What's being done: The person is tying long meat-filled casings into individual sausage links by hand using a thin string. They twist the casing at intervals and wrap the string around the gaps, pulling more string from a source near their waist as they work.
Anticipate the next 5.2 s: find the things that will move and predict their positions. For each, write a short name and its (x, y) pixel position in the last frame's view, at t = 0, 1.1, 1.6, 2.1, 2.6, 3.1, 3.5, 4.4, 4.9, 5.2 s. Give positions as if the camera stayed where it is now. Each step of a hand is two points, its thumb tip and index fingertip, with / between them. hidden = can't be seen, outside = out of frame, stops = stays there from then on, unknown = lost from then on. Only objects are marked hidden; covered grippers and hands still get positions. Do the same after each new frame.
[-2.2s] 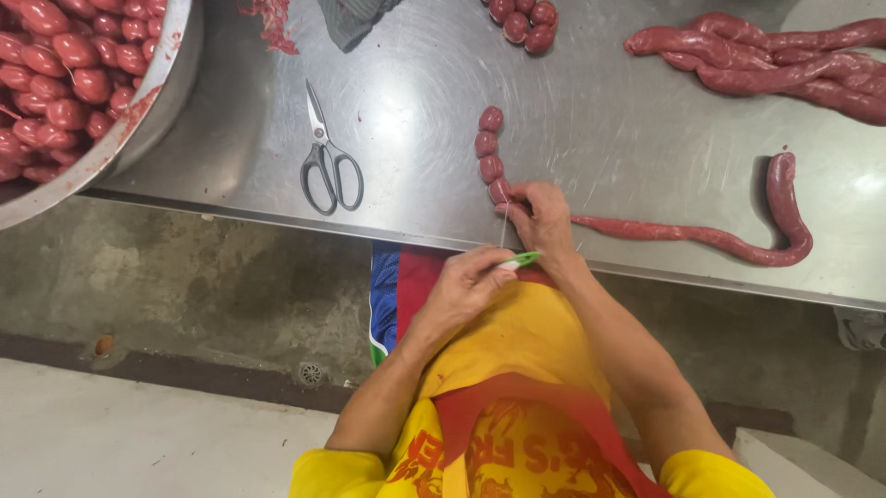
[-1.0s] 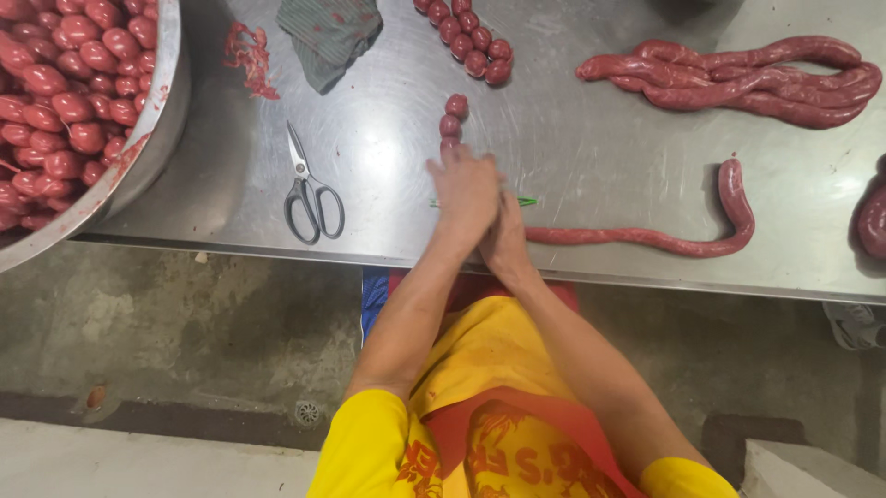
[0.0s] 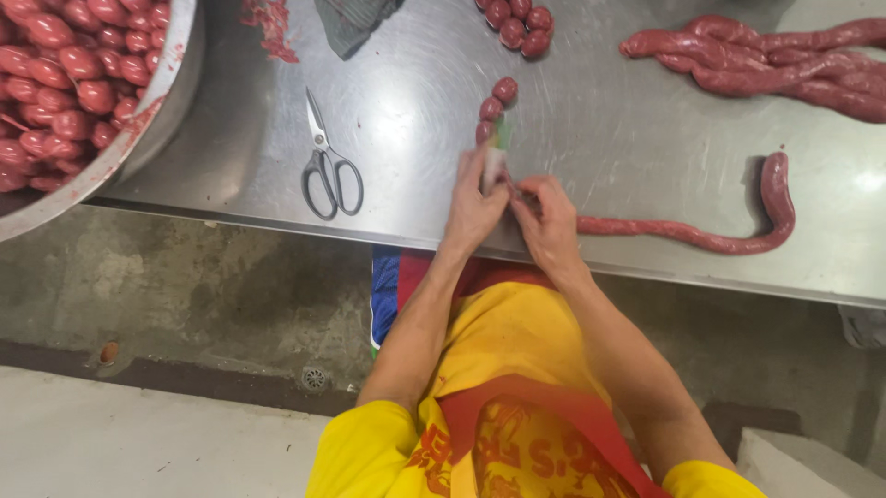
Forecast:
long red sausage casing, partly tied into links: (584, 225) (614, 238) (575, 210) (648, 240) (604, 234) (597, 235) (597, 230) (598, 222) (603, 231) (621, 232)
green and white netting needle with string: (494, 155) (312, 286) (638, 206) (545, 134) (549, 175) (498, 181) (506, 186) (481, 277) (511, 325) (234, 255)
left hand: (502, 187)/(502, 149) (345, 306)/(347, 264) (638, 216)/(649, 197) (541, 177)/(556, 128) (522, 192)/(525, 152) (492, 204)/(503, 167) (513, 206)/(520, 169) (494, 300)/(505, 286) (510, 358)/(526, 350) (253, 269)/(269, 225)
right hand: (514, 202)/(522, 187) (528, 215)/(539, 185) (616, 214)/(617, 208) (536, 231)/(528, 218) (531, 208)/(533, 189) (527, 230)/(528, 202) (526, 215)/(538, 196) (521, 208)/(536, 200) (529, 214)/(523, 212) (545, 201)/(548, 206)

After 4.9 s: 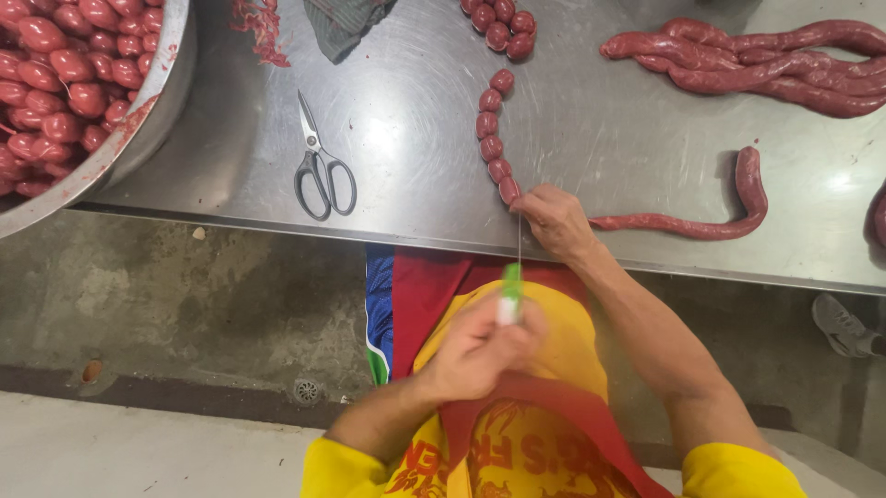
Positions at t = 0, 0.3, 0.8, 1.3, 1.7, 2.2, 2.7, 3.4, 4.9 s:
long red sausage casing, partly tied into links: (595, 223) (613, 226) (591, 243) (609, 238) (588, 237) (584, 237) (581, 235) (593, 230) (478, 169)
green and white netting needle with string: (509, 302) (235, 234) (486, 208) (221, 190) (490, 225) (523, 188) (410, 255) (517, 211) (386, 104)
left hand: (510, 332)/(525, 328) (255, 245)/(271, 203) (472, 227)/(470, 201) (254, 206)/(281, 214) (481, 250)/(482, 231) (519, 201)/(520, 175) (456, 260)/(463, 255) (527, 234)/(525, 200) (396, 130)/(379, 102)
right hand: (523, 207)/(518, 205) (539, 196)/(542, 202) (520, 211)/(523, 203) (540, 200)/(541, 201) (523, 192)/(526, 184) (510, 212)/(503, 216) (513, 205)/(513, 200) (525, 217)/(508, 217) (528, 223)/(555, 210)

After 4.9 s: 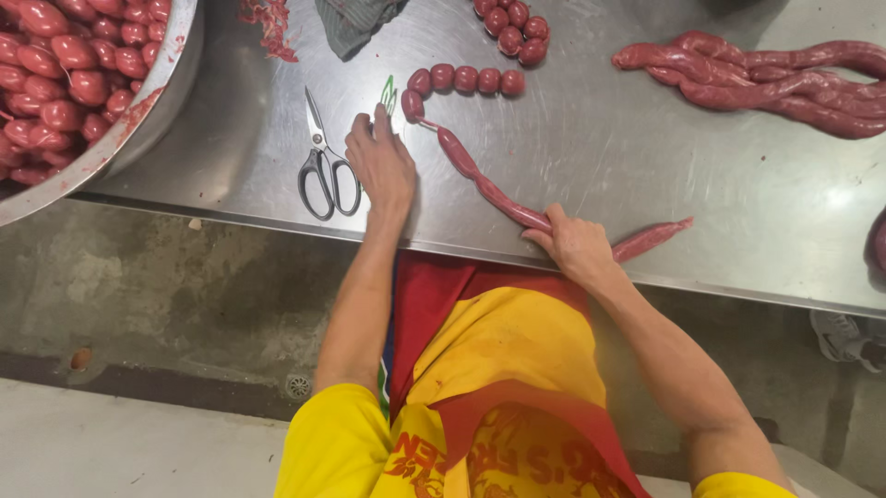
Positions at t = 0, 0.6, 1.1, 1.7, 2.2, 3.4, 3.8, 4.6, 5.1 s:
long red sausage casing, partly tied into links: (478, 177) (514, 193) (468, 152) (513, 161) (503, 150) (538, 171) (515, 150) (571, 202) (512, 179)
green and white netting needle with string: (386, 111) (379, 131) (379, 131) (379, 131) (379, 131) (521, 175) (366, 252) (635, 105) (499, 139)
left hand: (397, 135)/(381, 106) (497, 134)/(504, 130) (636, 199)/(644, 174) (491, 110)/(500, 101) (691, 268)/(701, 234) (503, 193)/(501, 172) (377, 244)/(374, 228) (584, 160)/(592, 157) (495, 175)/(496, 134)
right hand: (526, 234)/(553, 222) (574, 247)/(589, 258) (622, 232)/(630, 229) (633, 234)/(652, 250) (660, 270)/(652, 251) (562, 198)/(569, 137) (518, 152)/(522, 146) (497, 196)/(493, 161) (521, 181)/(522, 166)

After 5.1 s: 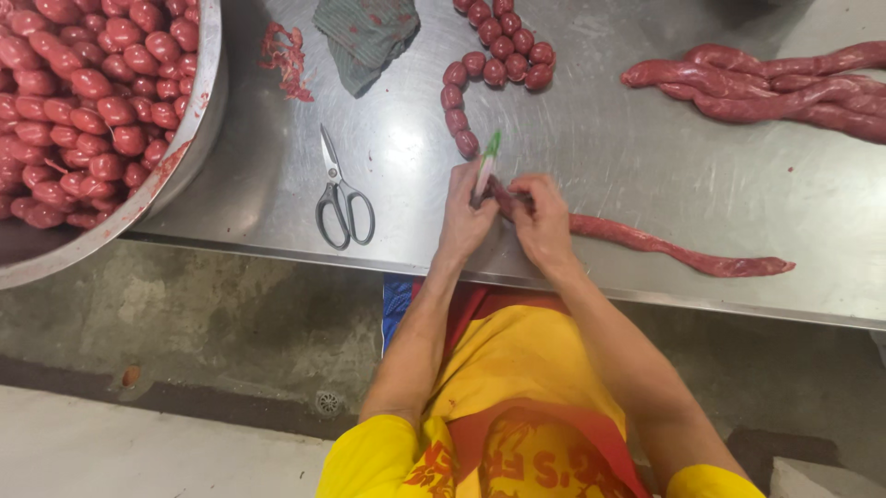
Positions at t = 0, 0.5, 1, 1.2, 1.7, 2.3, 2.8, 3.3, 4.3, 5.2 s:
long red sausage casing, partly tied into links: (507, 202) (495, 192) (498, 188) (493, 191) (512, 196) (529, 229) (511, 213) (505, 208) (480, 209) (511, 216)
green and white netting needle with string: (485, 170) (431, 444) (503, 378) outside (490, 226) (532, 181) (486, 191) (445, 329) (591, 182) (485, 373)
left hand: (490, 200)/(488, 160) (498, 449)/(515, 435) (518, 407)/(538, 408) outside/(365, 474) (479, 247)/(478, 218) (522, 210)/(517, 186) (493, 192)/(492, 179) (464, 349)/(479, 320) (584, 199)/(581, 191) (504, 351)/(510, 336)
right hand: (515, 203)/(515, 189) (491, 208)/(508, 199) (498, 202)/(506, 193) (494, 205)/(500, 205) (519, 208)/(522, 191) (518, 236)/(520, 213) (507, 234)/(523, 211) (507, 230)/(515, 221) (510, 253)/(510, 232) (510, 239)/(530, 228)

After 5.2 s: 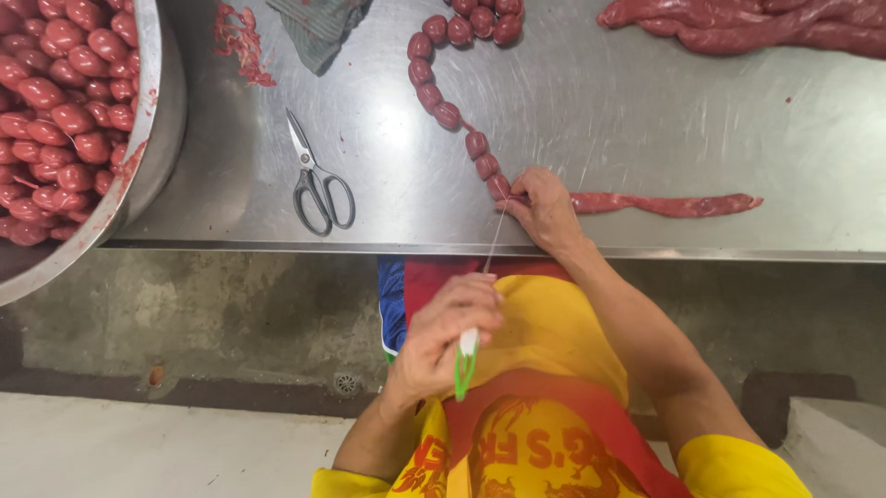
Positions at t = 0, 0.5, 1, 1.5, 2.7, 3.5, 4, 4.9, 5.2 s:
long red sausage casing, partly tied into links: (496, 183) (501, 172) (471, 146) (481, 176) (491, 170) (503, 184) (475, 139) (483, 144) (481, 146)
green and white netting needle with string: (468, 349) (427, 194) (535, 157) (476, 209) (454, 220) (525, 157) (529, 181) (430, 487) (494, 324)
left hand: (487, 324)/(492, 308) (423, 220)/(421, 191) (530, 155)/(522, 146) (476, 220)/(480, 199) (457, 235)/(465, 215) (488, 118)/(485, 108) (511, 208)/(523, 190) (466, 490)/(461, 468) outside/(313, 456)
right hand: (497, 207)/(515, 193) (524, 185)/(528, 181) (506, 223)/(508, 188) (523, 214)/(514, 193) (496, 200)/(504, 192) (502, 204)/(511, 175) (512, 212)/(515, 183) (502, 200)/(522, 191) (503, 197)/(511, 187)

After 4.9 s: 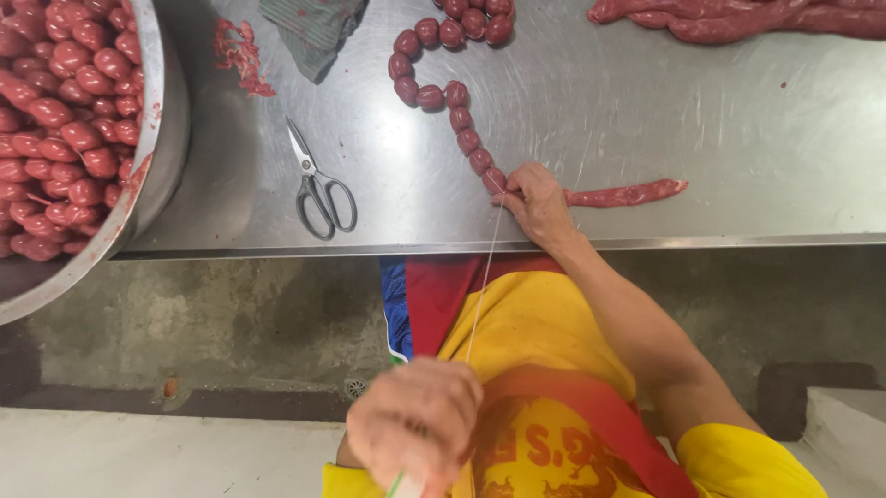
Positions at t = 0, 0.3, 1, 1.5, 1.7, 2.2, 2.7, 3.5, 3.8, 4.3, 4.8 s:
long red sausage casing, partly tied into links: (472, 145) (469, 148) (469, 138) (476, 141) (469, 140) (472, 148) (464, 143) (460, 138) stops
green and white netting needle with string: (406, 484) (476, 322) (545, 165) (520, 178) (504, 185) (509, 390) (179, 453) (470, 201) (542, 220) (157, 323) (466, 207)
left hand: (439, 486)/(438, 465) (259, 497)/(288, 456) (528, 166)/(519, 153) (493, 206)/(498, 187) (485, 198)/(487, 181) (528, 342)/(543, 328) (237, 459)/(278, 408) (466, 230)/(465, 211) (516, 234)/(522, 211) (216, 302)/(246, 313) (460, 231)/(460, 213)
right hand: (494, 200)/(513, 190) (495, 197)/(502, 186) (522, 209)/(527, 178) (524, 218)/(524, 193) (521, 209)/(512, 194) (504, 202)/(520, 197) (503, 201)/(511, 198) (513, 201)/(510, 193) (495, 219)/(493, 211) (508, 189)/(512, 191) (504, 197)/(503, 192)

